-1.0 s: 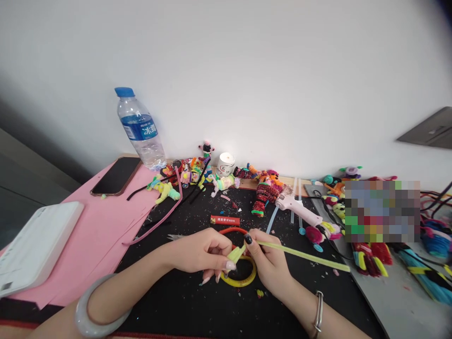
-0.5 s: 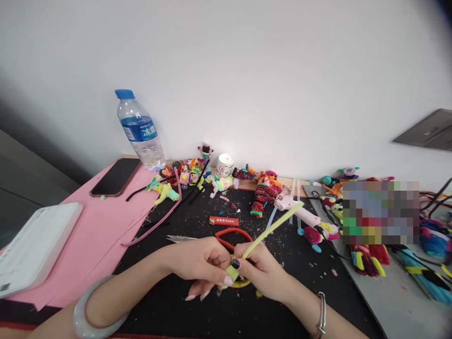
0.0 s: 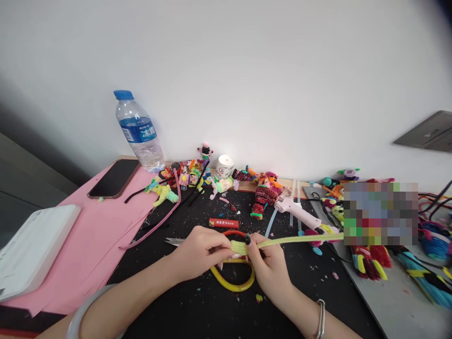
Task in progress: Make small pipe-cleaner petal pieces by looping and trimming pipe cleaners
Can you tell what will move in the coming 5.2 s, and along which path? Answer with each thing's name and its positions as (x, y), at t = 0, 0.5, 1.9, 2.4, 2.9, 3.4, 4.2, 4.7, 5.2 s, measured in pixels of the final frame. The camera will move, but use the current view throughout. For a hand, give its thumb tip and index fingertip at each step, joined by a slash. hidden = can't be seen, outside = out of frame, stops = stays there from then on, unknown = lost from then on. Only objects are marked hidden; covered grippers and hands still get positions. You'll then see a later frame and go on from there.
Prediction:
light yellow-green pipe cleaner: (272, 242) (271, 241) (273, 258) (265, 266) (263, 265) (246, 243) (241, 252) (236, 272) (235, 275)
left hand: (235, 252)/(228, 260) (232, 252)/(229, 261) (240, 265)/(226, 272) (237, 245)/(231, 244) (233, 242)/(231, 245) (233, 236)/(235, 229) (235, 234)/(229, 246) (235, 295)/(222, 295) (237, 306)/(219, 307)
right hand: (247, 238)/(251, 260) (246, 240)/(248, 261) (241, 249)/(244, 267) (246, 246)/(251, 265) (243, 246)/(250, 265) (248, 244)/(245, 263) (240, 253)/(239, 268) (242, 255)/(248, 284) (226, 276)/(235, 294)

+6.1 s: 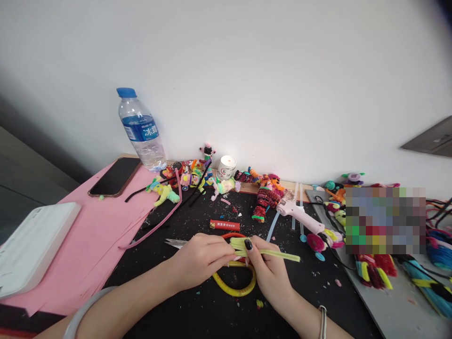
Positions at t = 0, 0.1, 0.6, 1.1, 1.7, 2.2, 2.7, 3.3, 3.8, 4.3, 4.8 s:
light yellow-green pipe cleaner: (247, 249) (247, 248) (245, 249) (240, 256) (236, 266) (229, 239) (230, 245) (230, 241) (230, 240) (229, 232) (227, 232)
left hand: (233, 257)/(236, 263) (235, 257)/(236, 262) (235, 251)/(237, 252) (238, 262)/(234, 254) (241, 277)/(229, 278) (234, 235)/(224, 244) (234, 240)/(235, 237) (231, 233)/(228, 237) (232, 233)/(227, 236) (235, 235)/(238, 238) (237, 239)/(237, 236)
right hand: (247, 242)/(249, 265) (249, 240)/(253, 263) (249, 243)/(253, 265) (245, 247)/(246, 263) (241, 256)/(244, 272) (252, 243)/(256, 263) (249, 243)/(255, 261) (244, 248)/(249, 265) (244, 247)/(248, 264) stops

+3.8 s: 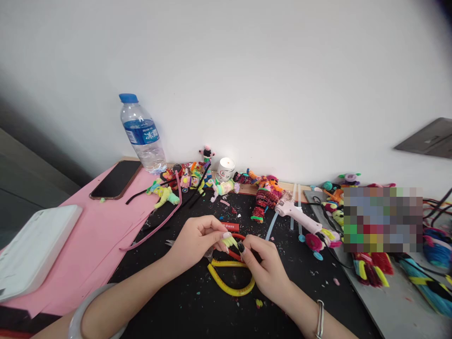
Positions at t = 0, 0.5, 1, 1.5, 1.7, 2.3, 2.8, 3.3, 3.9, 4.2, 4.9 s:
light yellow-green pipe cleaner: (230, 240) (229, 232) (227, 232) (225, 234) (221, 231) (228, 258) (226, 281) (239, 248) (240, 243) (240, 242) (230, 255)
left hand: (231, 233)/(226, 236) (234, 235)/(238, 238) (236, 239)/(236, 236) (239, 240)/(234, 248) (235, 236)/(228, 245) (239, 275)/(224, 273) (232, 309)/(225, 309) (241, 272)/(232, 269) (234, 254)/(235, 258) (232, 254)/(236, 260) (236, 263)/(231, 262)
right hand: (243, 247)/(247, 264) (241, 249)/(244, 265) (240, 249)/(243, 264) (236, 253)/(239, 268) (236, 252)/(239, 263) (243, 249)/(250, 267) (227, 271)/(242, 287) (247, 243)/(252, 263) (246, 243)/(253, 265) (246, 242)/(249, 263) (236, 253)/(238, 265)

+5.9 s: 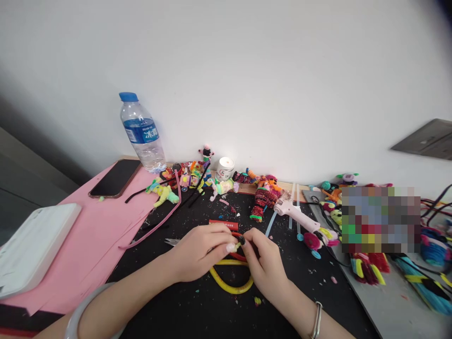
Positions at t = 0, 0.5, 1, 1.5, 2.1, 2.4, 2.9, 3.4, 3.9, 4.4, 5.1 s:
light yellow-green pipe cleaner: (234, 248) (232, 263) (233, 258) (212, 204) (171, 177) (201, 196) (211, 214) (214, 224) (218, 226) (219, 228) (218, 211)
scissors with red and yellow handles: (218, 259) (218, 259) (218, 259) (222, 256) (226, 253) (236, 242) (242, 243) (240, 248) (239, 254) (240, 254) (245, 246)
left hand: (233, 247)/(240, 250) (239, 253)/(235, 255) (237, 246)/(236, 250) (210, 202)/(207, 202) (175, 178)/(171, 176) (206, 195)/(203, 193) (210, 204)/(208, 220) (212, 213)/(212, 228) (214, 216)/(210, 235) (215, 217)/(210, 236) (215, 210)/(220, 223)

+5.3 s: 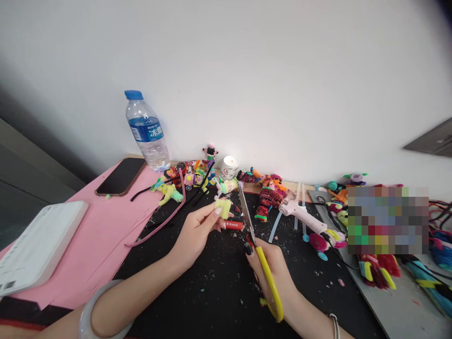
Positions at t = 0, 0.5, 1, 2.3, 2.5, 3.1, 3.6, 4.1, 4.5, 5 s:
light yellow-green pipe cleaner: (223, 207) (224, 208) (221, 209) (220, 227) (225, 246) hidden hidden (229, 233) (225, 224) (224, 214)
scissors with red and yellow handles: (255, 243) (255, 242) (255, 242) (264, 238) (262, 243) (259, 249) (259, 250) (272, 233) (273, 228) (262, 232)
left hand: (223, 210)/(228, 217) (223, 210)/(229, 211) (226, 214)/(229, 208) (235, 230)/(230, 243) (236, 238)/(229, 251) (238, 247)/(225, 258) (238, 247)/(225, 260) (238, 240)/(235, 249) (237, 230)/(228, 235) (224, 209)/(221, 212)
right hand: (246, 245)/(253, 265) (246, 245)/(252, 264) (246, 248)/(256, 263) (273, 250)/(267, 236) (276, 253)/(268, 244) (276, 257)/(275, 254) (277, 260)/(281, 256) (268, 240)/(284, 246) (268, 236)/(276, 236) (261, 240)/(265, 232)

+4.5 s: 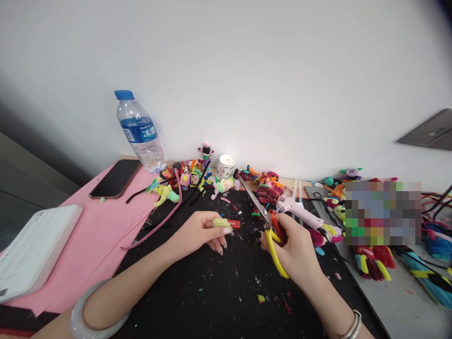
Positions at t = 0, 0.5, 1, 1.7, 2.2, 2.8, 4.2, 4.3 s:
light yellow-green pipe cleaner: (222, 223) (220, 213) (215, 204) (219, 200) (213, 201) (210, 199) (221, 216) (221, 216)
scissors with red and yellow handles: (269, 225) (259, 229) (260, 228) (259, 230) (256, 245) (250, 246) stops
left hand: (233, 228)/(225, 234) (220, 208)/(218, 211) (215, 203)/(218, 203) (212, 205)/(218, 198) (215, 206)/(203, 197) (214, 205)/(205, 199) (218, 218)/(217, 216) (218, 218)/(217, 216)
right hand: (264, 233)/(272, 233) (258, 237)/(262, 230) (259, 236)/(262, 231) (254, 240)/(260, 233) (256, 255)/(252, 271) (249, 250)/(249, 277) (244, 251)/(255, 271) (244, 251)/(258, 271)

